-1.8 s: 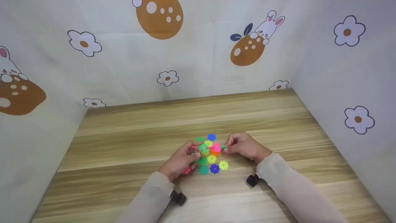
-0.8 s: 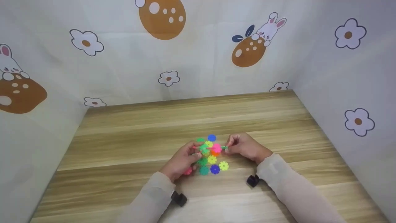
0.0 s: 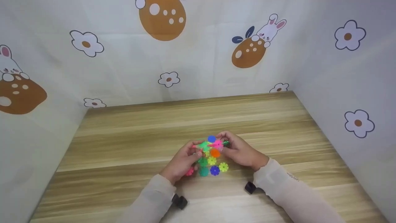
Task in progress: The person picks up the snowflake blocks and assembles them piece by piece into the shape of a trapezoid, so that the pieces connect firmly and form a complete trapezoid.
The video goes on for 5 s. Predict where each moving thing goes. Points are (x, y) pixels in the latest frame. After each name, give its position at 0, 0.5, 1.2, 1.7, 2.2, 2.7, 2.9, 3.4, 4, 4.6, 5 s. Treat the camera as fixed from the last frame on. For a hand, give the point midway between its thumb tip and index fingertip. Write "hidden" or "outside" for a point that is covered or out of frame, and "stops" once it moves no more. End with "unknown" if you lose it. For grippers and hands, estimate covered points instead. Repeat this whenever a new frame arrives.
chain of interlocked snowflake blocks: (205, 147) (207, 147) (208, 147) (207, 147) (207, 147) (203, 146) (199, 144) (198, 144) (197, 145) (199, 146) (200, 148)
yellow snowflake block: (223, 167) (223, 167) (223, 167) (223, 167) (223, 167) (223, 167) (223, 167) (224, 167) (226, 145) stops
left hand: (201, 149) (203, 150) (204, 149) (204, 150) (204, 150) (200, 148) (195, 147) (194, 146) (193, 146) (195, 148) (196, 149)
right hand: (215, 146) (214, 148) (214, 148) (215, 148) (215, 148) (215, 145) (222, 150) (224, 170) (224, 146) stops

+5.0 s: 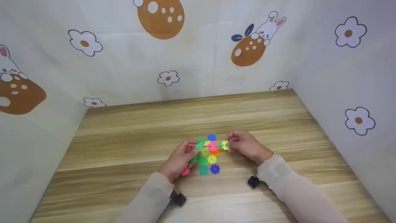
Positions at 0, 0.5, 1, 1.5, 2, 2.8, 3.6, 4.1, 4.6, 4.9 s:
chain of interlocked snowflake blocks: (200, 147) (197, 144) (192, 145) (194, 146) (195, 146) (188, 139) (183, 139) (181, 139) (179, 136) (177, 135)
yellow snowflake block: (225, 146) (223, 141) (216, 134) (216, 133) (216, 133) (204, 122) (194, 124) (193, 126) (189, 124) (185, 121)
orange snowflake block: (215, 152) (215, 152) (216, 152) (224, 159) (223, 153) (211, 159) (213, 154) (218, 147) stops
left hand: (196, 148) (193, 146) (190, 147) (191, 147) (192, 148) (186, 140) (183, 141) (183, 143) (185, 141) (180, 138)
right hand: (225, 146) (223, 143) (218, 156) (222, 161) (220, 155) (209, 160) (212, 156) (217, 149) stops

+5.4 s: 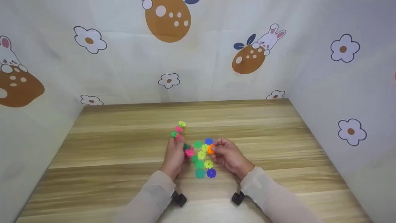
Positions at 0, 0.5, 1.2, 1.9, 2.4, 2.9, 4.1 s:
yellow snowflake block: (182, 124) (181, 114) (185, 114) (183, 115) (185, 117) (182, 117) (181, 119)
orange snowflake block: (211, 149) (208, 151) (207, 153) (207, 153) (208, 155) (207, 153) (203, 152)
light blue snowflake block: (209, 141) (209, 141) (209, 141) (209, 141) (209, 141) (209, 141) (214, 155)
left hand: (179, 138) (184, 140) (188, 143) (188, 143) (188, 144) (187, 143) (185, 145)

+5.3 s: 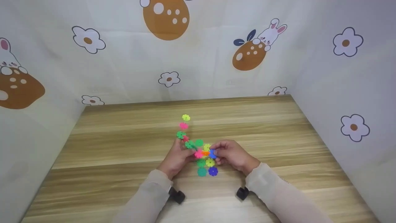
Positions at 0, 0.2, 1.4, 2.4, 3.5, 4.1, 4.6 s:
yellow snowflake block: (207, 147) (207, 147) (207, 147) (217, 154) stops

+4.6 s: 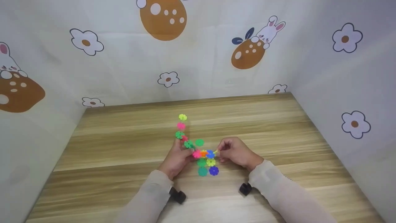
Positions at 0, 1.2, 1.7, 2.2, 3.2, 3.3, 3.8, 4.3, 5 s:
yellow snowflake block: (183, 117) (186, 121) (189, 115) (195, 114) (192, 120) (192, 120) (188, 120) (185, 118) (185, 119)
orange snowflake block: (204, 154) (202, 149) (201, 150) (202, 152) (199, 148) (198, 147) (195, 147) stops
light blue snowflake block: (210, 154) (210, 149) (208, 151) (209, 152) (206, 149) (205, 149) (201, 149) stops
yellow snowflake block: (216, 152) (216, 148) (214, 149) (215, 149) (213, 148) (212, 148) (209, 148) stops
right hand: (215, 155) (214, 151) (212, 153) (213, 154) (211, 151) (210, 151) (209, 155) (212, 173) (214, 166)

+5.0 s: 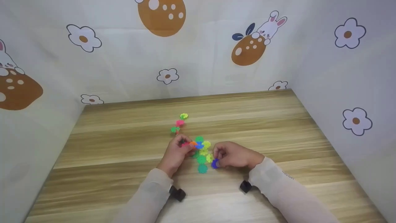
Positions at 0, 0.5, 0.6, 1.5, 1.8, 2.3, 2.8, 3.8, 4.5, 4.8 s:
chain of interlocked snowflake blocks: (176, 131) (178, 131) (178, 131) (182, 129) (179, 129) (178, 131) (181, 130) (188, 129) (184, 129) (183, 129)
yellow snowflake block: (184, 116) (187, 116) (188, 116) (193, 116) (189, 116) (190, 115) (196, 116) (206, 119) (198, 116) (196, 116)
orange snowflake block: (193, 144) (194, 145) (195, 146) (195, 148) (193, 145) (190, 146) (190, 148) (191, 151) (191, 150) (191, 148)
light blue snowflake block: (199, 146) (200, 147) (201, 147) (201, 149) (199, 147) (195, 148) (194, 151) stops
yellow snowflake block: (206, 144) (207, 146) (207, 148) (208, 150) (206, 148) (202, 149) (202, 152) (202, 159) (202, 157) (202, 155)
dark blue snowflake block: (215, 164) (215, 147) (214, 148) (214, 152) (212, 150) (209, 151) (207, 156) (207, 164) (207, 163) (207, 160)
right hand: (214, 163) (213, 148) (212, 149) (211, 151) (212, 156) (213, 164) (214, 159) (207, 154) (203, 159) (203, 160)

